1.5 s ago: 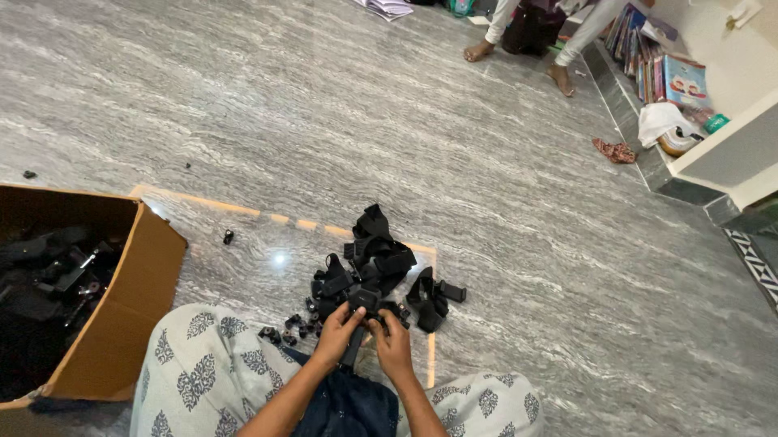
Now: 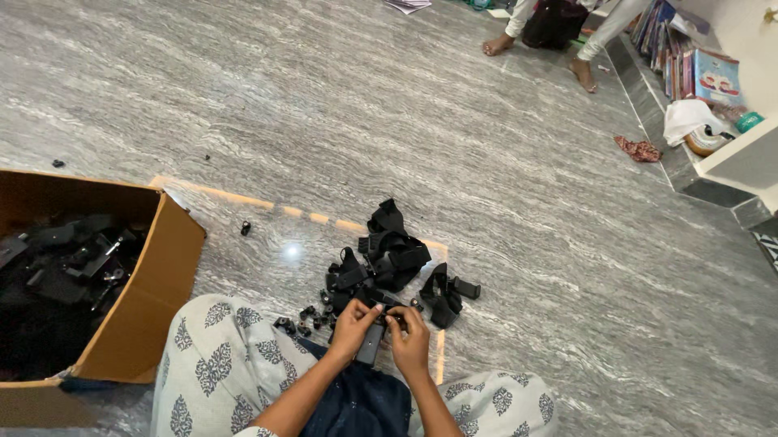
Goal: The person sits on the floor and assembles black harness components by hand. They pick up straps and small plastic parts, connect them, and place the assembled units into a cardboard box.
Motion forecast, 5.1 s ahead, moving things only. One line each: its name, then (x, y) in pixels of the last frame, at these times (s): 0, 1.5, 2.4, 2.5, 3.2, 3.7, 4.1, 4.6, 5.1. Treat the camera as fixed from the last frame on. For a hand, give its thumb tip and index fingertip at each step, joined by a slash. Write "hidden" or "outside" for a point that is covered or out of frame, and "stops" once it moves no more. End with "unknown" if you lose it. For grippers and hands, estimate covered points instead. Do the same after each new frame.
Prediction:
black strap harness with phone clamp: (374, 325) (384, 323) (381, 323) (380, 321) (382, 320) (383, 320) (385, 319) (383, 320) (392, 331)
left hand: (374, 305)/(373, 306) (384, 317)/(385, 307) (381, 310)/(381, 308) (381, 310)/(380, 308) (383, 315)/(383, 311) (384, 314)/(382, 302) (383, 316)/(382, 302) (380, 315)/(379, 300) (394, 331)/(391, 317)
right hand: (389, 316)/(390, 314) (399, 316)/(398, 322) (390, 318)/(395, 318) (392, 315)/(399, 317) (398, 312)/(393, 316) (393, 318)/(395, 315) (391, 318)/(399, 321) (391, 315)/(397, 314) (424, 304)/(421, 295)

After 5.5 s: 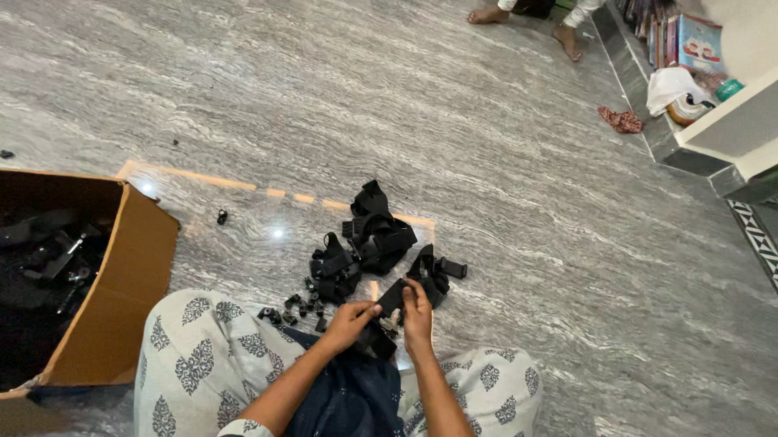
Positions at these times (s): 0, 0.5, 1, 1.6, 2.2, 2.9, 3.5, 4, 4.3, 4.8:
black strap harness with phone clamp: (381, 318) (371, 306) (362, 299) (376, 314) (368, 304) (369, 306) (368, 308) (370, 303) stops
left hand: (378, 309)/(379, 313) (369, 295)/(366, 284) (361, 291)/(363, 280) (375, 319)/(376, 297) (369, 300)/(363, 286) (369, 298)/(370, 289) (367, 300)/(369, 291) (368, 294)/(367, 284) (362, 291)/(362, 283) (363, 290)/(364, 276)
right hand: (408, 286)/(402, 280) (388, 290)/(394, 277) (376, 298)/(378, 293) (380, 322)/(378, 325) (378, 313)/(374, 306) (374, 311)/(374, 315) (372, 313)/(375, 314) (380, 311)/(376, 296) (375, 309)/(375, 305) (377, 300)/(376, 293)

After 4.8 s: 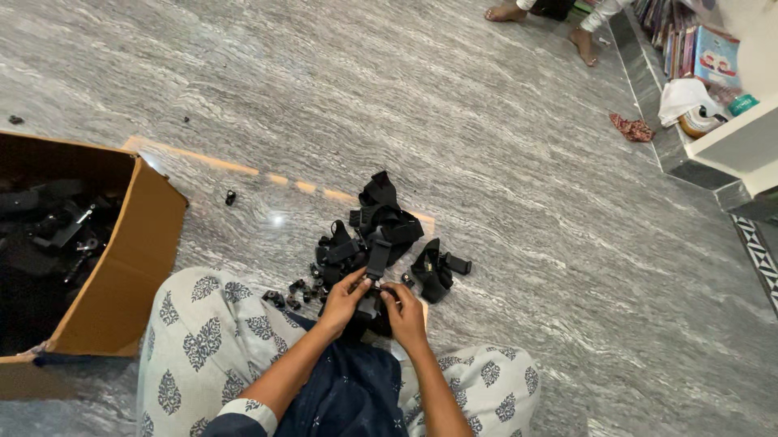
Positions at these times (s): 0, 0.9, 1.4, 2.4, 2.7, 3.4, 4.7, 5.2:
right hand: (384, 294)/(383, 287) (385, 295)/(388, 288) (384, 298)/(391, 286) (383, 296)/(386, 285) (382, 295)/(386, 286) (385, 292)/(388, 282) (404, 287)/(393, 290) (392, 297)/(396, 286)

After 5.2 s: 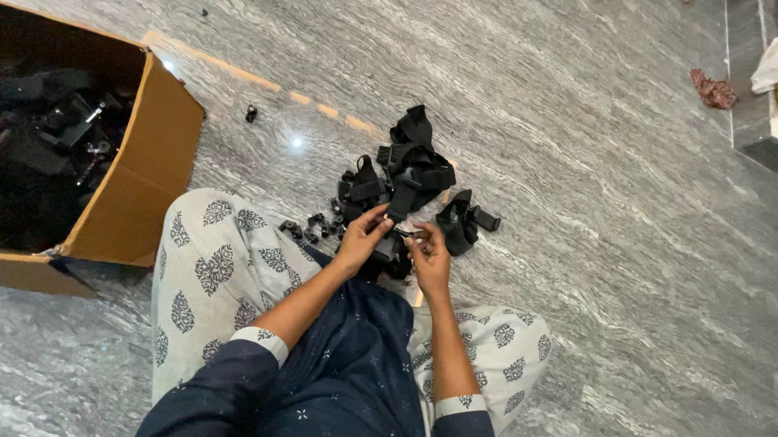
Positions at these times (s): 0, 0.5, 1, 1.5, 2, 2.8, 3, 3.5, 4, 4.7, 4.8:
black strap harness with phone clamp: (391, 238) (395, 237) (404, 236) (410, 234) (420, 241) (452, 175) (230, 24) hidden hidden hidden hidden
bunch of small black plastic parts: (311, 228) (311, 228) (311, 228) (311, 228) (311, 228) (311, 228) (311, 228) (311, 228) (311, 228) (347, 232) (351, 230)
left hand: (390, 223)/(390, 207) (395, 226)/(394, 208) (404, 227)/(401, 208) (410, 227)/(408, 210) (419, 240)/(422, 220) (402, 210)/(400, 215) (404, 211)/(403, 217) (398, 210)/(397, 212) (370, 214)/(374, 211) (329, 221)/(332, 201) (338, 225)/(339, 200)
right hand: (412, 243)/(417, 231) (417, 240)/(418, 233) (429, 240)/(424, 235) (426, 239)/(423, 239) (438, 239)/(428, 249) (490, 174)/(472, 189) (298, 75)/(287, 55) (425, 221)/(425, 213) (453, 239)/(454, 235) (448, 236)/(447, 236) (448, 236)/(447, 237)

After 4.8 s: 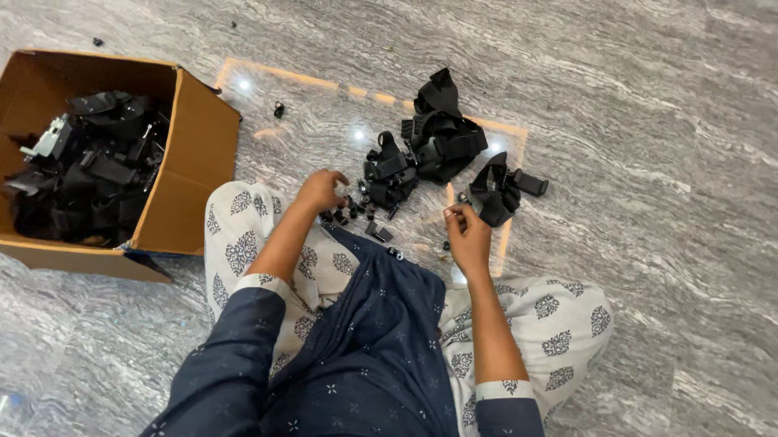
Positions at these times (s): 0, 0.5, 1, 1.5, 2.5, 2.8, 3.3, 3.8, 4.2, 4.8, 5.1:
bunch of small black plastic parts: (349, 210) (388, 210) (398, 219) (400, 220) (404, 213) (400, 225) stops
small black plastic mount adapter: hidden hidden hidden hidden hidden hidden (402, 198) (416, 195) (419, 200) (418, 193) (416, 191)
left hand: (348, 206)/(349, 181) (390, 221)/(380, 187) (356, 235)/(350, 209) (385, 229)/(389, 213) (408, 217)/(411, 204) (411, 218)/(416, 202) (406, 205)/(410, 193) (411, 202)/(415, 191) (415, 206)/(414, 198) (412, 202)/(414, 195) (411, 199)/(409, 190)
right hand: (447, 211)/(448, 213) (444, 215)/(447, 216) (440, 219)/(444, 217) (439, 223)/(442, 220) (433, 219)/(431, 208) (430, 220)/(428, 211) (435, 215)/(434, 199) (433, 205)/(438, 185) (431, 194)/(429, 186) (432, 208)/(427, 185) (432, 208)/(426, 188)

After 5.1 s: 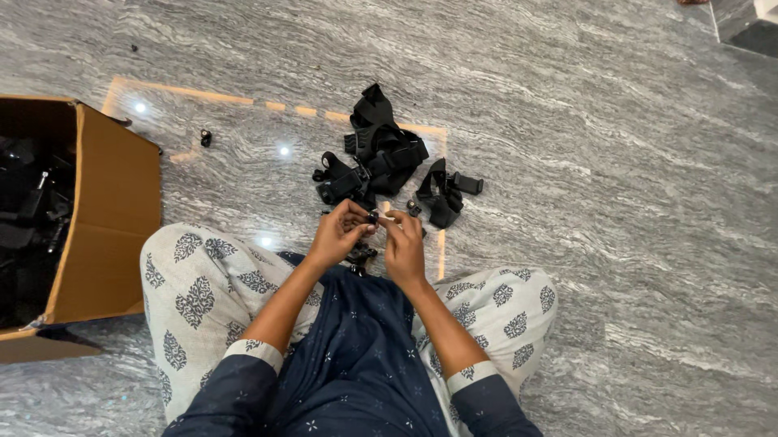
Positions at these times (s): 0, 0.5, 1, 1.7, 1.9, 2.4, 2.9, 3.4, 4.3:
left hand: (369, 225)/(365, 217) (372, 228)/(373, 209) (374, 232)/(372, 216) (379, 236)/(372, 218) (378, 238)/(375, 220) (381, 239)/(376, 224) (376, 226)/(366, 214) (377, 239)/(377, 222) (377, 234)/(373, 215)
right hand: (392, 232)/(383, 213) (392, 234)/(382, 213) (393, 227)/(385, 216) (393, 219)/(392, 222) (385, 232)/(386, 224) (380, 234)/(382, 226) (404, 220)/(397, 225) (379, 234)/(382, 220) (384, 227)/(380, 219)

